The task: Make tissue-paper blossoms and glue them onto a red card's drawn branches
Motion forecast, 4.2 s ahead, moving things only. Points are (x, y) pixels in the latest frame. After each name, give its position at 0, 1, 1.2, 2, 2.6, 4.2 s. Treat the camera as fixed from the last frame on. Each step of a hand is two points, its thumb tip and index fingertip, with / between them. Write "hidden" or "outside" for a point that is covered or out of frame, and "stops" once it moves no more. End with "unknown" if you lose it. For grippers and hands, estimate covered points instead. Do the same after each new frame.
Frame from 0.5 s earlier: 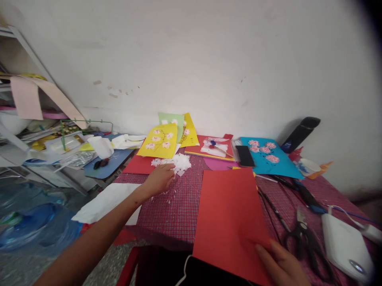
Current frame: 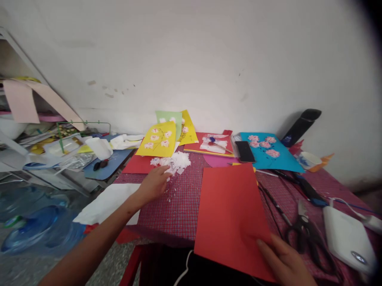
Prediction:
left hand: (165, 181)/(172, 178) (164, 180)/(170, 179) (172, 194)/(176, 193) (160, 187)/(164, 187) (163, 190)/(164, 190) (163, 173)/(161, 176)

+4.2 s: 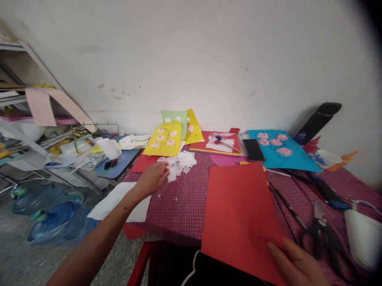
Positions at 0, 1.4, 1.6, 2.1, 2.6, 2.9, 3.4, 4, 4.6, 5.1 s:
left hand: (169, 172)/(167, 175) (166, 190)/(163, 194) (164, 187)/(162, 191) (163, 189)/(163, 192) (163, 194)/(163, 199) (163, 195)/(165, 199) (161, 196)/(160, 200) (172, 197)/(172, 202) (172, 194)/(172, 198) (176, 198)/(174, 203)

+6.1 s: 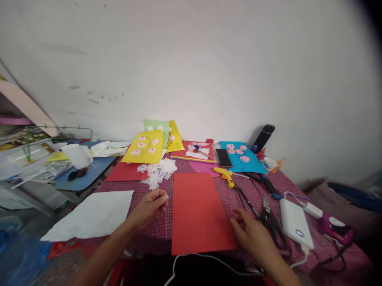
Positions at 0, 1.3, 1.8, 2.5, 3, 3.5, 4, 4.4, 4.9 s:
left hand: (168, 195)/(167, 200) (199, 220)/(195, 222) (202, 217)/(194, 220) (163, 206)/(162, 213) (159, 213)/(161, 208) (159, 212)/(160, 208) (91, 272)/(91, 269) (158, 280)/(165, 277) (147, 236)/(147, 214)
right hand: (231, 219)/(229, 211) (201, 220)/(196, 224) (201, 222)/(196, 226) (236, 232)/(237, 246) (236, 242)/(234, 246) (266, 241)/(262, 247) (260, 245)/(257, 237) outside (249, 281)/outside

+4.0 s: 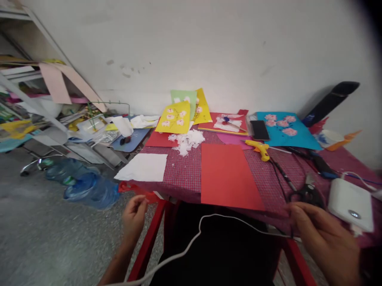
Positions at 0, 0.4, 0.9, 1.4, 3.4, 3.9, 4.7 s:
left hand: (146, 199)/(146, 198) (192, 213)/(197, 213) (182, 185)/(181, 169) (193, 173)/(195, 160) unknown
right hand: (294, 211)/(291, 204) (225, 225)/(215, 220) (275, 231)/(272, 236) outside/(370, 199) (247, 205)/(241, 189) (259, 209)/(247, 198) (254, 203)/(248, 199)

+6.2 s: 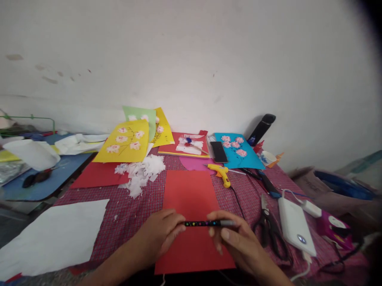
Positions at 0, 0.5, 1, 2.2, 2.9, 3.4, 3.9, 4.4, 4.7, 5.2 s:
black patterned pen: (206, 223) (205, 216) (226, 203) (191, 175) (195, 175) (196, 176) (195, 176) (198, 176) (195, 175) (192, 175)
left hand: (183, 227)/(185, 227) (190, 229)/(189, 237) (186, 221)/(188, 222) (163, 190)/(168, 188) (163, 190)/(169, 187) (164, 190)/(167, 190) stops
right hand: (219, 231)/(207, 219) (205, 214)/(199, 217) (227, 198)/(222, 206) (188, 176)/(183, 176) (193, 177)/(188, 176) (193, 177)/(189, 177) (192, 178)/(187, 176) (195, 178)/(190, 176) (192, 178)/(186, 176) (189, 177)/(183, 176)

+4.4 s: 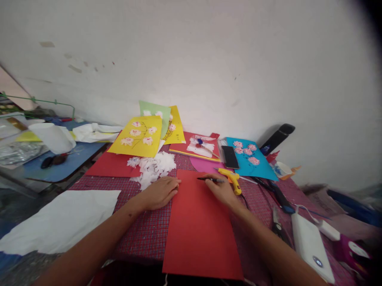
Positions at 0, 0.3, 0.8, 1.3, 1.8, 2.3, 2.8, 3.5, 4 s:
black patterned pen: (210, 179) (206, 178) (203, 177) (206, 178) (204, 180) (203, 181) (209, 182) (201, 181) (201, 181)
right hand: (208, 181)/(202, 178) (204, 180)/(198, 177) (201, 179)/(195, 177) (203, 180)/(199, 178) (201, 181)/(195, 180) (201, 183)/(194, 179) (206, 182)/(201, 182) (199, 182)/(192, 180) (198, 182)/(192, 180)

